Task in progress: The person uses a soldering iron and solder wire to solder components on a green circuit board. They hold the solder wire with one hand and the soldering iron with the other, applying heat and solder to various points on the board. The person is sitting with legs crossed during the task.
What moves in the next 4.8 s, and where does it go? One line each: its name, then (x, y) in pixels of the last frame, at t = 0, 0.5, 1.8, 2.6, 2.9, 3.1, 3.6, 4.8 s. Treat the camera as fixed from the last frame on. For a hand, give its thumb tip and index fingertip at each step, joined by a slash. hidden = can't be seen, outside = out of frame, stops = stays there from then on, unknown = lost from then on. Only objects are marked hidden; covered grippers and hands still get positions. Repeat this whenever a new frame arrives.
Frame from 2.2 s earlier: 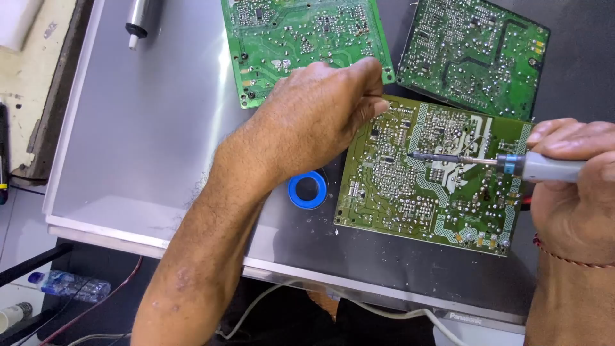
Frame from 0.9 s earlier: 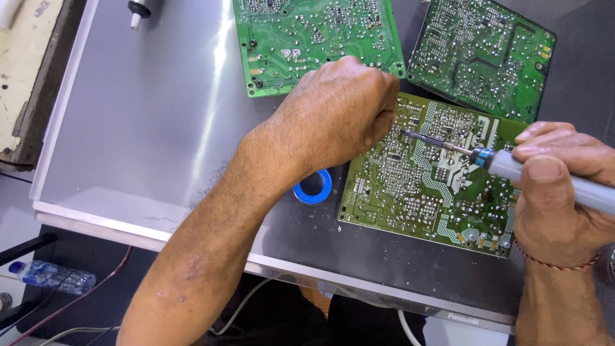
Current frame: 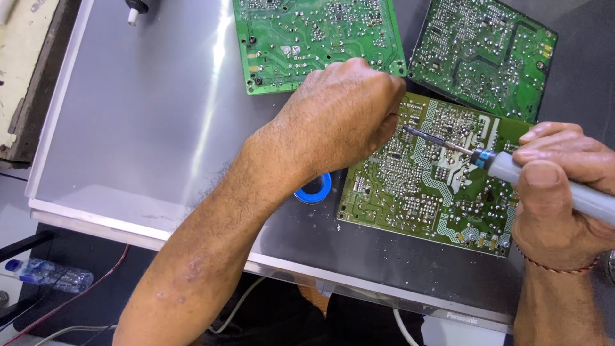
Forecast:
grey soldering iron: (502, 165) (500, 167) (499, 167) (506, 158) (517, 142) (520, 141) (523, 140) (515, 147)
left hand: (387, 110)/(375, 111) (385, 111)/(376, 116) (388, 112)/(378, 116) (388, 109)/(373, 116) (393, 113)/(377, 113) (403, 120)/(384, 111) (377, 105)/(377, 117) (369, 114)/(385, 126)
right hand: (537, 168)/(536, 168) (532, 168)/(534, 169) (530, 170)/(530, 169) (549, 153)/(547, 162) (567, 125)/(569, 140) (570, 121)/(567, 141) (576, 121)/(564, 139) (562, 128)/(557, 144)

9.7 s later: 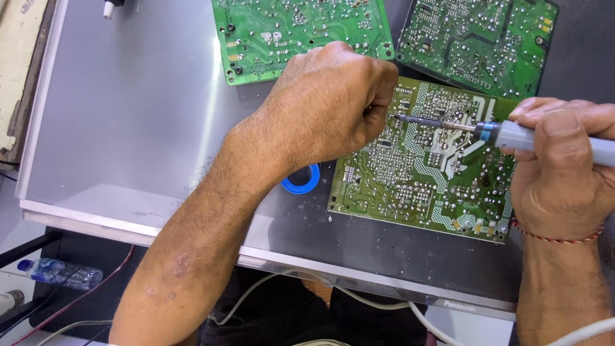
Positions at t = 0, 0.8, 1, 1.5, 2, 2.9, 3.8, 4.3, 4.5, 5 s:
grey soldering iron: (504, 135) (509, 134) (511, 134) (506, 135) (508, 135) (504, 134) (495, 139) (495, 142) stops
right hand: (555, 118)/(545, 130) (567, 115)/(545, 134) (567, 114)/(550, 135) (561, 117)/(552, 132) (565, 115)/(551, 134) (559, 118)/(543, 133) (540, 129)/(536, 137) (539, 141)/(537, 143) (534, 143)/(531, 143) (533, 140)/(533, 142)

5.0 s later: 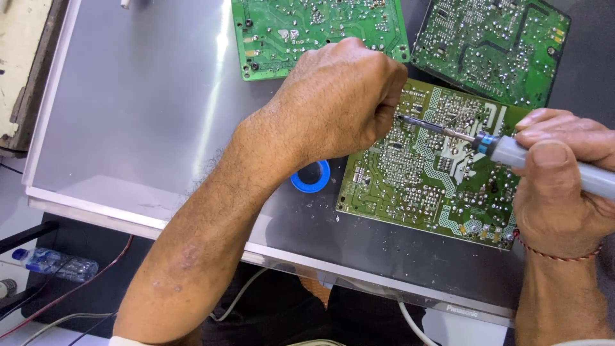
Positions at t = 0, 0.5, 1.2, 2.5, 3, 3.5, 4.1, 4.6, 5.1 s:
thin solder wire: (397, 113) (397, 114) (397, 112) (397, 109) (397, 110) (405, 99) (403, 80) (397, 99) (401, 95)
left hand: (367, 101)/(377, 114) (365, 102)/(373, 112) (364, 97)/(378, 108) (360, 97)/(378, 110) (352, 99)/(375, 115) (398, 91)/(389, 88) (401, 65)/(399, 70) (368, 91)/(373, 108) (386, 80)/(381, 93)
right hand: (546, 148)/(545, 151) (549, 150)/(548, 153) (544, 149)/(543, 151) (550, 142)/(547, 149) (549, 145)/(545, 147) (557, 149)/(553, 151) stops

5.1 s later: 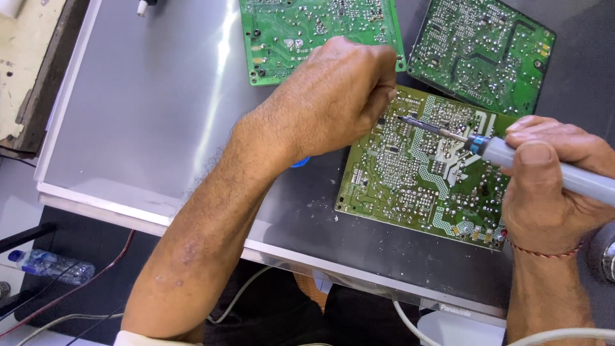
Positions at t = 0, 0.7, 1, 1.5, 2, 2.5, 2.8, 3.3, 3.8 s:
left hand: (382, 88)/(377, 100) (364, 96)/(366, 107) (364, 94)/(367, 102) (363, 94)/(369, 104) (369, 95)/(368, 103) (370, 95)/(371, 102) (368, 94)/(371, 102) (380, 98)/(376, 102) (374, 98)/(376, 105)
right hand: (533, 146)/(537, 151) (527, 148)/(525, 147) (527, 147)/(520, 146) (526, 145)/(521, 146) (524, 146)/(519, 146) (526, 146)/(524, 147) stops

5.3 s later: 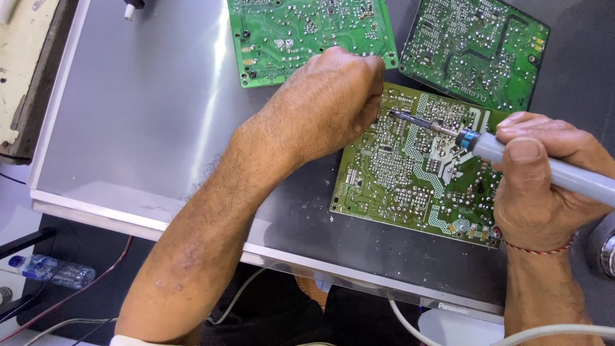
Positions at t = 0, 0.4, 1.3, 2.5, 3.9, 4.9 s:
grey soldering iron: (491, 149) (493, 149) (497, 149) (487, 157) (488, 155) (528, 153)
thin solder wire: (385, 107) (386, 107) (381, 103) (379, 114) (380, 112) (397, 87)
left hand: (369, 100)/(371, 102) (373, 98)/(370, 101) (352, 94)/(359, 105) (344, 107)/(355, 122) (342, 105)/(349, 122) (355, 85)/(366, 100)
right hand: (521, 143)/(523, 146) (524, 144)/(525, 146) (537, 150)/(538, 152) (515, 153)/(515, 151) (515, 150)/(511, 151) (588, 135)/(558, 150)

